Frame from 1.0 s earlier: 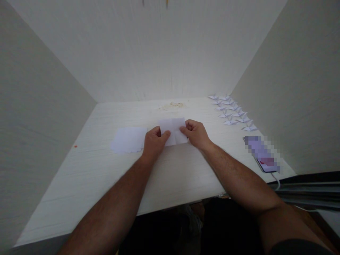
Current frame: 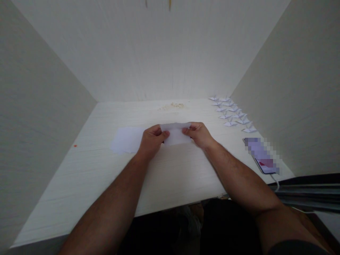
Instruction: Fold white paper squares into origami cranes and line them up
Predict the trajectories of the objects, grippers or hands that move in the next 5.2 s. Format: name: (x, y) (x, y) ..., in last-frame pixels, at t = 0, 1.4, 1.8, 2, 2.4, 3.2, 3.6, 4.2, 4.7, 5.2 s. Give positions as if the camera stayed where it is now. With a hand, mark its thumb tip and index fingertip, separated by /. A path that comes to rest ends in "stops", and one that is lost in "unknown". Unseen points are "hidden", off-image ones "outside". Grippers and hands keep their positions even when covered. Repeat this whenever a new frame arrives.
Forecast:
white origami paper square: (176, 133) (175, 139) (179, 133) (182, 132) (177, 137) (174, 132) (178, 133) (173, 131) (175, 135) (177, 141)
left hand: (170, 132)/(169, 131) (173, 135)/(173, 136) (162, 128)/(161, 131) (159, 124)/(159, 126) (174, 134)/(173, 130) (169, 131)/(170, 127) (177, 134)/(175, 135) (168, 131)/(168, 126) (163, 132)/(167, 131) (176, 136)/(175, 135)
right hand: (182, 131)/(180, 129) (177, 135)/(179, 137) (187, 127)/(188, 129) (188, 125)/(190, 128) (181, 131)/(184, 133) (179, 135)/(179, 124) (179, 130)/(182, 124) (180, 131)/(180, 132) (185, 132)/(181, 132) (177, 135)/(179, 137)

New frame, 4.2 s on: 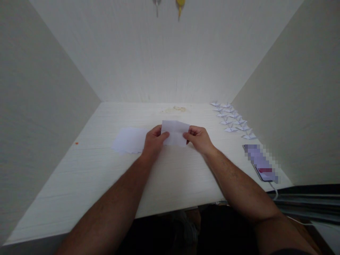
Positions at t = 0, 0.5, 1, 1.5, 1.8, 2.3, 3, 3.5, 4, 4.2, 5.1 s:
white origami paper square: (175, 134) (177, 138) (178, 143) (179, 143) (180, 144) (179, 145) (176, 146) stops
left hand: (171, 133)/(171, 129) (165, 134)/(169, 134) (178, 139)/(177, 138) (177, 138)/(176, 140) (178, 140)/(177, 141) (177, 141)/(176, 144) (174, 139)/(173, 143) (174, 138)/(172, 141) (176, 137)/(174, 140) stops
right hand: (182, 134)/(182, 135) (187, 136)/(183, 135) (179, 138)/(181, 140) (181, 136)/(181, 137) (180, 139)/(181, 140) (180, 141)/(182, 142) (179, 139)/(175, 137) (180, 143)/(177, 141) (181, 142)/(178, 136) (182, 141)/(180, 139) (182, 141)/(180, 136)

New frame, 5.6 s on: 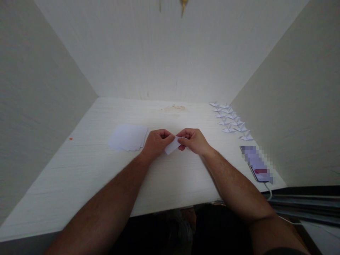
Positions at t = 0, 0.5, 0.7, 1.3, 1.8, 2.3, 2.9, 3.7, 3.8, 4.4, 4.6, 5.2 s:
left hand: (174, 136)/(172, 140) (178, 140)/(174, 143) (178, 140)/(173, 143) (178, 140)/(173, 144) (178, 140)/(173, 144) (175, 138)/(170, 140) (177, 144)/(173, 146) (179, 146)/(174, 149) (179, 147)/(174, 149) (178, 146)/(174, 148) (179, 147)/(175, 149) (179, 142)/(174, 146)
right hand: (176, 140)/(177, 138) (174, 139)/(176, 138) (174, 139)/(176, 138) (174, 140)/(177, 139) (174, 139)/(178, 140) (179, 137)/(183, 139) (179, 142)/(181, 144) (177, 144)/(178, 145) (177, 144)/(178, 145) (178, 141)/(178, 142) stops

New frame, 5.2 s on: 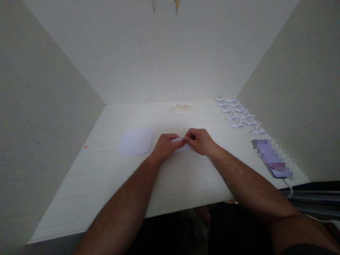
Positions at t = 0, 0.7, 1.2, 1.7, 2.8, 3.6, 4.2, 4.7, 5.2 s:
white origami paper square: (181, 145) (181, 141) (185, 142) (186, 144) (179, 134) (186, 139) (185, 143) (183, 143) (181, 144)
left hand: (186, 142)/(181, 146) (182, 139)/(179, 142) (183, 142)/(180, 144) (185, 142)/(181, 145) (181, 136)/(177, 138) (181, 137)/(181, 139) (179, 140)/(181, 143) (178, 138)/(179, 141) (180, 137)/(179, 140)
right hand: (184, 138)/(185, 141) (186, 137)/(195, 144) (191, 133)/(191, 135) (185, 139)/(190, 141) (185, 143)/(185, 140) (185, 135)/(187, 136) (185, 138)/(183, 136) (187, 139)/(183, 139) (188, 141)/(182, 141)

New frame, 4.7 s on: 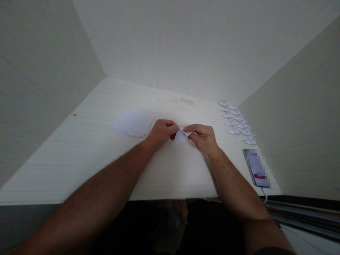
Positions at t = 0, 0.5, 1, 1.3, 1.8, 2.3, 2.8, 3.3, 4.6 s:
right hand: (187, 132)/(183, 131) (187, 134)/(182, 133) (183, 133)/(186, 128) (182, 134)/(187, 129) (183, 134)/(185, 134) (182, 133)/(185, 134) (181, 132)/(186, 137) stops

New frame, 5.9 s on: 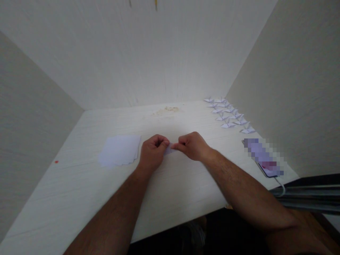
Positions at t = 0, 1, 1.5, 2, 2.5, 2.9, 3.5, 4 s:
white origami paper square: (170, 149) (173, 140) (172, 138) (175, 136) (174, 138) (177, 145) (177, 146) (172, 142)
left hand: (168, 141)/(168, 144) (169, 140)/(165, 139) (171, 140)/(170, 133) (179, 145)/(170, 131) (171, 138)/(172, 134) (174, 138)/(173, 141) (174, 140)/(171, 142) (168, 137)/(165, 136)
right hand: (170, 146)/(183, 151) (177, 134)/(180, 137) (171, 144)/(174, 140) (177, 140)/(176, 139) (175, 139)/(176, 141) (176, 143)/(174, 143) (174, 145)/(173, 142) (178, 134)/(177, 133)

